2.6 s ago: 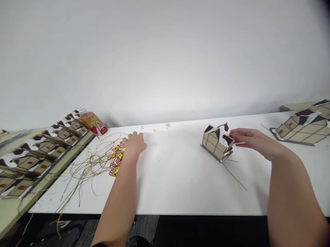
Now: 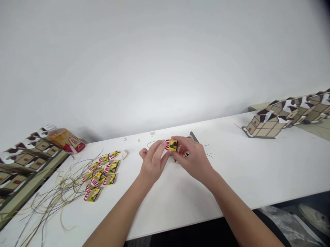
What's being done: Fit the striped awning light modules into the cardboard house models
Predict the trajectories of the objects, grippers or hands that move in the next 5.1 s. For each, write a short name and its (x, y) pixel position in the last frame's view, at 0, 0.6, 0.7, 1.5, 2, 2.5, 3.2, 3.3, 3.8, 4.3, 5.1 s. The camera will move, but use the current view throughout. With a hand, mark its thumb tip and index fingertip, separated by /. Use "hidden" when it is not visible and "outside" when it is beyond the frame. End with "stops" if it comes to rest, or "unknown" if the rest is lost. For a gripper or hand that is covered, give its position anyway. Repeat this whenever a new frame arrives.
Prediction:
cardboard house model: (183, 150) (183, 150) (183, 150) (183, 150) (183, 150) (183, 150) (172, 155) stops
striped awning light module with wires: (172, 145) (204, 126) (202, 127) (189, 133) (193, 130) (193, 131) (187, 134) (186, 135) (185, 141) (186, 139) (207, 134)
left hand: (167, 151)/(166, 143) (163, 148)/(160, 152) (160, 148)/(159, 152) (164, 165)/(166, 165) (163, 182)/(163, 182) (157, 144)/(157, 145) (162, 145)/(162, 147) (164, 146)/(163, 150) (167, 147)/(169, 151) (168, 148)/(169, 148) (170, 151)/(168, 146)
right hand: (173, 151)/(171, 140) (200, 132)/(201, 122) (199, 132)/(200, 124) (186, 137)/(188, 131) (190, 134)/(193, 129) (190, 134)/(192, 130) (184, 138)/(185, 134) (184, 139)/(184, 134) (183, 144)/(184, 140) (185, 144)/(185, 138) (209, 138)/(205, 131)

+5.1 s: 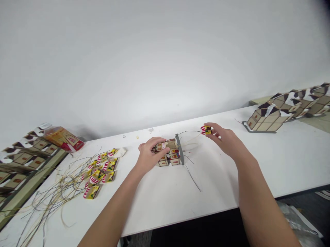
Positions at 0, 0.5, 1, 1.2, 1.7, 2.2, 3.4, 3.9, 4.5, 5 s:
striped awning light module with wires: (206, 130) (187, 138) (179, 141) (180, 138) (178, 136) (176, 140) hidden hidden (170, 143) (171, 144)
left hand: (169, 148)/(167, 143) (170, 148)/(168, 140) (168, 147)/(171, 145) (165, 144)/(170, 144) (168, 146)/(170, 143) (167, 145)/(169, 135) (168, 145)/(167, 138) (167, 145)/(167, 138) (168, 147)/(171, 139) (166, 146)/(169, 140)
right hand: (208, 134)/(204, 126) (189, 144)/(184, 134) (181, 146)/(178, 138) (183, 143)/(179, 134) (180, 142)/(179, 131) (180, 144)/(177, 134) (185, 152)/(181, 148) (188, 141)/(187, 149) (181, 144)/(174, 143) (182, 144)/(176, 144)

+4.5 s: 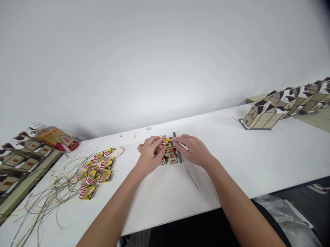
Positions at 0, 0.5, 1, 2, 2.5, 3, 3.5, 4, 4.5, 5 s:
left hand: (164, 146)/(167, 138) (162, 145)/(165, 139) (163, 145)/(166, 140) (165, 145)/(166, 139) (163, 143)/(166, 141) (163, 143)/(166, 142) (164, 144)/(167, 142) (166, 144)/(168, 145) stops
right hand: (177, 143)/(171, 142) (178, 143)/(173, 143) (178, 144)/(172, 142) (178, 145)/(171, 143) (178, 145)/(173, 143) (178, 145)/(172, 144) (177, 145)/(172, 146) (176, 144)/(174, 148) stops

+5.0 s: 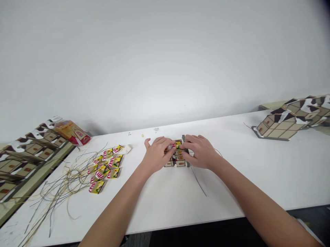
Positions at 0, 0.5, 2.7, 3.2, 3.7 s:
cardboard house model: (176, 155) (172, 153) outside outside hidden
left hand: (174, 146)/(176, 146) (169, 167)/(164, 133) outside outside unknown
right hand: (184, 150)/(183, 151) (190, 149)/(187, 137) (191, 157)/(190, 159) (191, 155)/(191, 159) (239, 119)/(253, 112)

